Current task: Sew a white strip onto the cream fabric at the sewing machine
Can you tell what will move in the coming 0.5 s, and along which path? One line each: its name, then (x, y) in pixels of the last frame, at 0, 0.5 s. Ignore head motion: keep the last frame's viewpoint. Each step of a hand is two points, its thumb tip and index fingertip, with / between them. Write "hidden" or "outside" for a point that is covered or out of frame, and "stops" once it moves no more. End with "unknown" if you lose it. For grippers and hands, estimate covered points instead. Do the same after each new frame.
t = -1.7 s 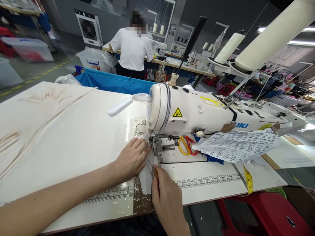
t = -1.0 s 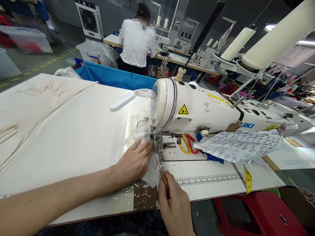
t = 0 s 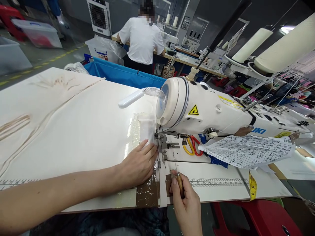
right hand: (174, 178)/(170, 173) (175, 179)/(175, 167)

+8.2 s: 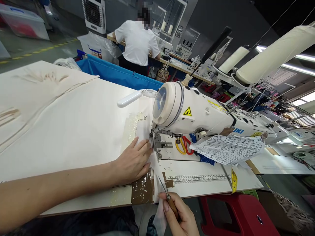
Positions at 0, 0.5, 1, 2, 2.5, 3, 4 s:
wooden-handled awl: hidden (164, 191) (164, 192) (163, 193) (168, 199) (164, 182) (158, 157)
cream fabric piece: (154, 164) (153, 170) (149, 174) (149, 171) (151, 165) (149, 164) (150, 150)
left hand: (150, 162)/(153, 151) (145, 151)/(150, 147) (146, 154)/(150, 145) (147, 158)/(151, 151) (147, 152)/(151, 145) (147, 139)/(148, 141) (150, 140)/(149, 142)

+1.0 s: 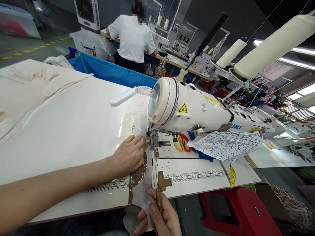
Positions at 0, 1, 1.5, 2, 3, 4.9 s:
wooden-handled awl: (162, 191) (161, 193) (166, 199) (161, 181) (155, 156) hidden
cream fabric piece: (147, 174) (147, 171) (149, 165) (147, 164) (147, 150) (153, 175)
left hand: (144, 154)/(147, 144) (145, 158)/(148, 150) (144, 152)/(148, 144) (144, 138)/(146, 140) (147, 139)/(146, 141) (141, 153)/(149, 146)

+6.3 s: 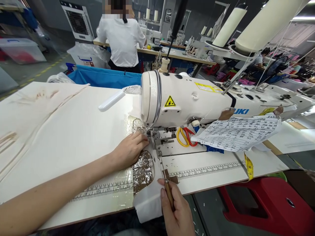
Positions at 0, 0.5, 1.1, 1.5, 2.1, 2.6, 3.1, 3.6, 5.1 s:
wooden-handled awl: (167, 187) (164, 176) (158, 166) (150, 168) (159, 162) (155, 155) (154, 154) (154, 152) (158, 193)
cream fabric piece: (154, 180) (151, 177) (145, 172) (140, 171) (144, 163) (142, 159) (142, 159) (143, 157) (147, 176)
left hand: (143, 144)/(151, 143) (142, 146)/(150, 145) (142, 148)/(149, 143) (142, 146)/(150, 140) (145, 136)/(144, 140) (147, 136)/(145, 140) (146, 135)/(145, 139) (142, 137)/(145, 138) (147, 154)/(152, 145)
right hand: (163, 188)/(157, 180) (161, 176)/(155, 170) (158, 167)/(152, 163) (152, 173)/(145, 162) (161, 166)/(159, 157) (159, 158)/(154, 150) (159, 156)/(154, 150) (157, 157)/(153, 149) (163, 200)/(154, 188)

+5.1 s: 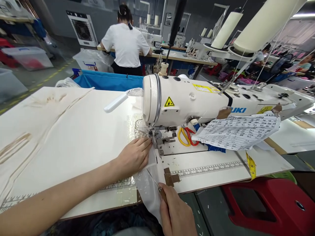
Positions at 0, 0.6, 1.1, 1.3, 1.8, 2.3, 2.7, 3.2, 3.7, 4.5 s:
wooden-handled awl: (160, 190) (161, 180) (159, 175) (158, 172) (155, 163) (159, 172) (178, 174) (178, 175) (178, 175) (156, 170)
cream fabric piece: (149, 174) (152, 172) (153, 167) (152, 165) (148, 159) (149, 158) (147, 144) (142, 136) (141, 132) (141, 126)
left hand: (149, 153)/(154, 144) (149, 156)/(154, 144) (151, 161)/(155, 148) (150, 159)/(155, 147) (146, 150)/(152, 140) (152, 156)/(153, 146) (152, 158)/(154, 147) (151, 159)/(154, 147) (152, 161)/(154, 148) (148, 151)/(151, 143)
right hand: (165, 196)/(156, 185) (167, 189)/(159, 177) (165, 183)/(157, 173) (164, 178)/(156, 170) (162, 167)/(153, 161) (161, 174)/(154, 169) (172, 173)/(168, 169) (172, 173)/(168, 168) (172, 174)/(168, 168) (154, 165)/(149, 161)

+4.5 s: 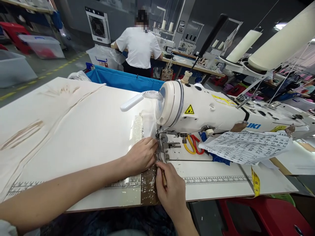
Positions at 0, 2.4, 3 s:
wooden-handled awl: (163, 174) (179, 165) hidden
cream fabric piece: (149, 128) (142, 120) (102, 180)
left hand: (154, 154)/(157, 146) (124, 116)/(134, 114) unknown
right hand: (161, 170)/(155, 164) (183, 169)/(177, 164) (120, 144)/(108, 140)

